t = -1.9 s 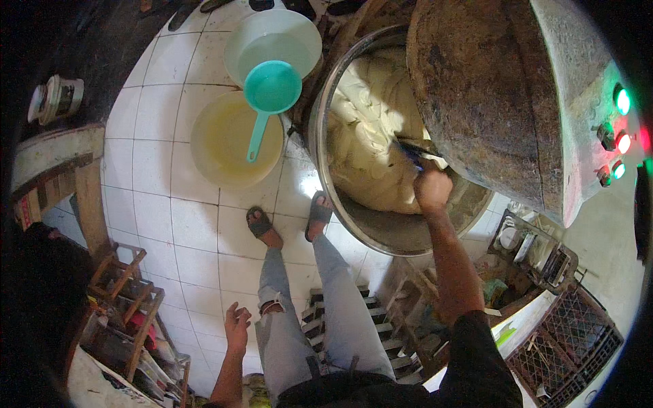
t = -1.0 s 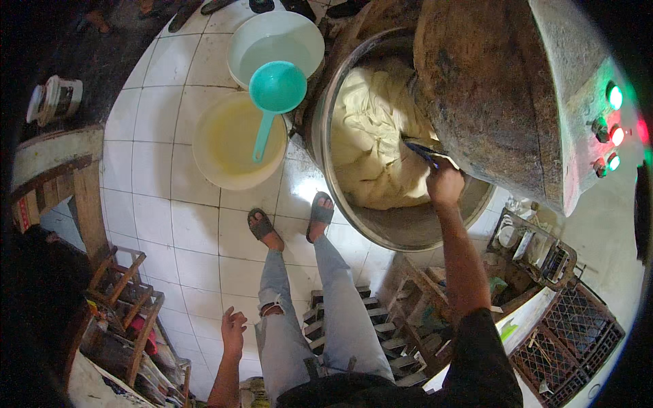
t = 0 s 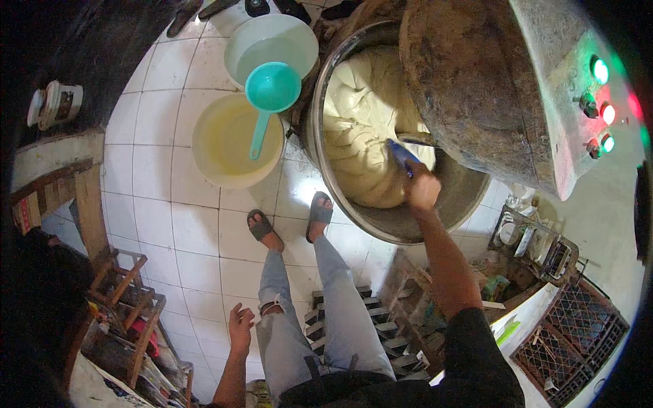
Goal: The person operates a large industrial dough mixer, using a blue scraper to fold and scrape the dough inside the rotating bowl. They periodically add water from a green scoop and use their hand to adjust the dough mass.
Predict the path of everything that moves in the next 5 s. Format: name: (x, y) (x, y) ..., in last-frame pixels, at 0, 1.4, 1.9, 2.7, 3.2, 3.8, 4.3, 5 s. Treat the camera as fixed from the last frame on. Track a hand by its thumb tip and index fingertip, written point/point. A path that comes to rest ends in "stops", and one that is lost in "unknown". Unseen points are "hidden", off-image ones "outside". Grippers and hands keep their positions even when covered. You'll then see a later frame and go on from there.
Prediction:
blue dough scraper: (403, 156) (382, 163) (384, 180) (404, 153) (398, 160) (412, 189) (424, 188) (394, 146)
large mass of pale dough: (370, 128) (368, 124) (363, 122) (373, 125) (377, 127) (354, 125) (357, 121) (372, 123)
right hand: (412, 175)/(415, 164) (392, 185)/(392, 171) (397, 197)/(391, 178) (413, 176)/(413, 164) (405, 178)/(404, 170) (417, 196)/(415, 182) (424, 195)/(423, 179) (407, 166)/(407, 155)

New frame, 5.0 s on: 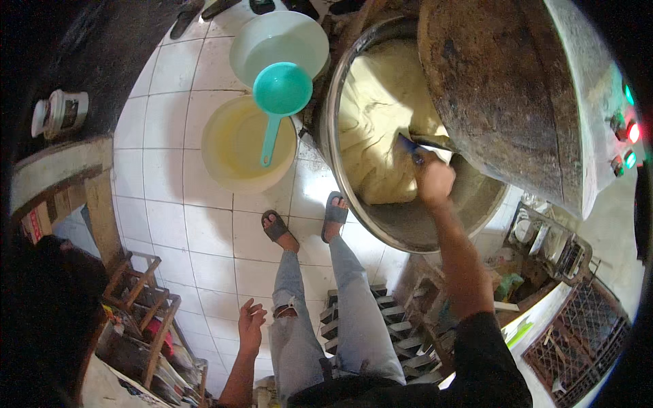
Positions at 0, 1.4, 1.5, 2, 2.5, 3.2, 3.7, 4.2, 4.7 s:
blue dough scraper: (410, 148) (417, 164) (414, 173) (329, 284) (304, 304) (261, 315) (268, 315) (278, 308) (270, 304)
large mass of pale dough: (387, 124) (395, 126) (386, 126) (384, 126) (384, 126) (384, 126) (371, 131) (378, 126) (387, 122)
left hand: (261, 310)/(253, 300) (259, 305)/(254, 296) (263, 299)/(255, 285) (359, 340)/(301, 238) (317, 325)/(302, 280) (266, 328)/(259, 294) (274, 332)/(269, 293) (279, 324)/(277, 289) (271, 318)/(269, 281)
right hand: (423, 168)/(423, 157) (424, 179)/(421, 166) (423, 189)/(421, 175) (348, 336)/(334, 278) (409, 215)/(398, 203) (402, 226)/(389, 205) (385, 198)/(373, 180) (356, 164)/(349, 143) (373, 161)/(355, 148)

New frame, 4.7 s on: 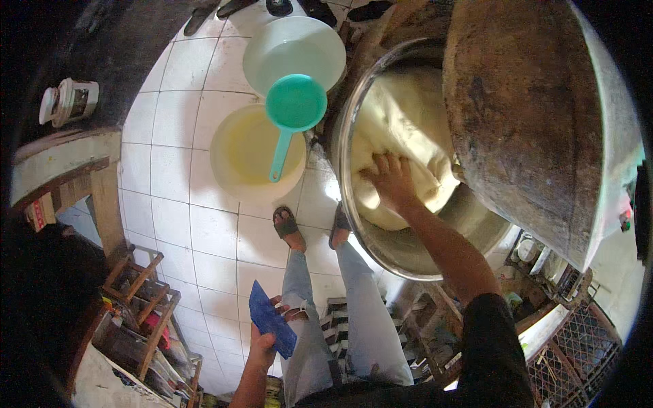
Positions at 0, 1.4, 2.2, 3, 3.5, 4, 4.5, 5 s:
blue dough scraper: (271, 319) (454, 204) (420, 222) (416, 186) (411, 189) (411, 182) (414, 187) (421, 195)
left hand: (272, 336)/(271, 296) (248, 306)/(240, 286) (264, 312)/(257, 296) (262, 303)/(261, 290) stops
right hand: (382, 182)/(365, 168) (451, 216)/(454, 196) (430, 236)/(427, 223) (423, 209)/(424, 194) (414, 210)/(409, 195) (420, 202)/(422, 193) (415, 192)/(417, 186) (431, 210)/(426, 194)

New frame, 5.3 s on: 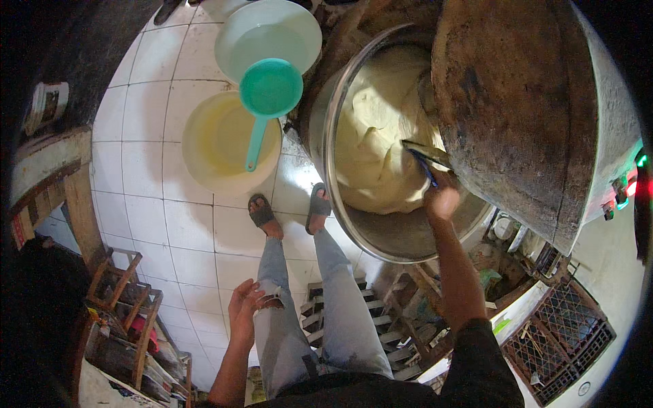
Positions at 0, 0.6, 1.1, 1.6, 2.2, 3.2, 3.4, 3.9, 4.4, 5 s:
blue dough scraper: (425, 168) (398, 161) (391, 165) (388, 161) (458, 218) (446, 237) (439, 180) (443, 241) (405, 218) (426, 216)
left hand: (253, 293)/(252, 282) (262, 294)/(259, 281) (268, 297)/(266, 285) (254, 296)/(252, 284) (249, 298)/(248, 287) (251, 297)/(250, 287) (253, 294)/(252, 283) (253, 296)/(251, 284) (258, 299)/(257, 287) (260, 306)/(258, 295)
right hand: (435, 186)/(432, 169) (404, 181)/(402, 164) (403, 188)/(399, 171) (397, 181)/(398, 164) (456, 219)/(459, 207) (452, 244)/(451, 234) (443, 188)/(444, 179) (444, 244)/(444, 234) (413, 226)/(410, 212) (426, 213)/(425, 205)

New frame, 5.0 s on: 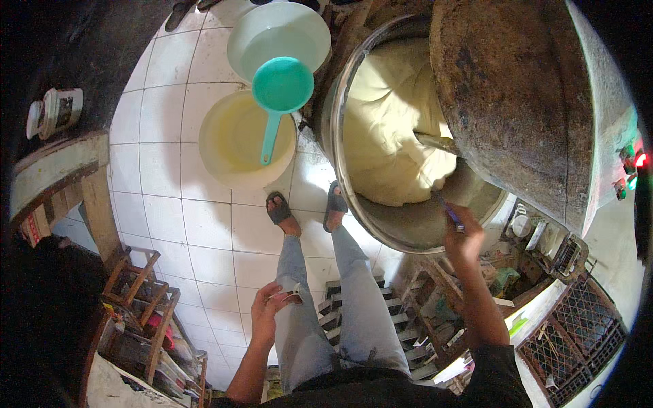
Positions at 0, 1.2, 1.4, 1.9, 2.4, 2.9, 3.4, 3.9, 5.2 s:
blue dough scraper: (448, 209) (431, 153) (427, 208) (433, 207) (418, 201) (418, 207) (414, 193) (415, 185) (414, 170)
large mass of pale dough: (393, 124) (406, 124) (395, 122) (399, 120) (396, 125) (393, 128) (391, 127) (393, 124) (397, 124)
right hand: (447, 206)/(447, 197) (434, 170)/(435, 160) (435, 215)/(433, 206) (437, 217)/(434, 200) (427, 214)/(423, 198) (424, 217)/(422, 203) (423, 206)/(418, 190) (420, 194)/(419, 182) (421, 187)/(418, 172)

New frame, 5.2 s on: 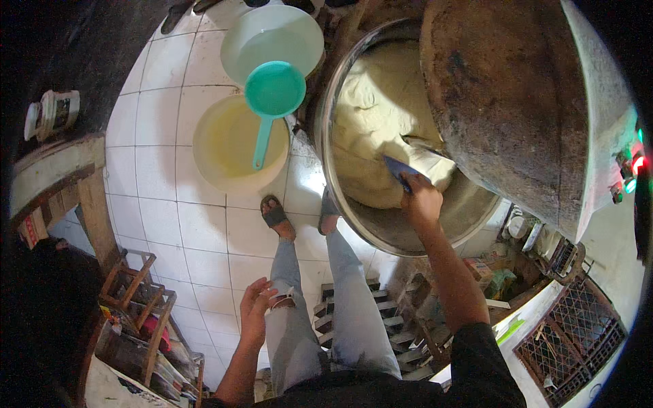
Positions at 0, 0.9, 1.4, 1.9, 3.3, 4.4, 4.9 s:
blue dough scraper: (402, 172) (410, 165) (354, 300) (299, 312) (291, 319) (297, 314) (299, 307)
left hand: (266, 292)/(266, 281) (279, 286)/(276, 271) (381, 333)/(315, 244) (303, 340)/(286, 280) (287, 338)/(291, 291) (290, 330)/(290, 285) (290, 326)/(300, 283)
right hand: (409, 189)/(406, 175) (418, 187)/(415, 173) (370, 350)/(356, 301) (389, 206)/(371, 198) (388, 214)/(369, 201) (399, 207)/(395, 181) (358, 171)/(347, 149)

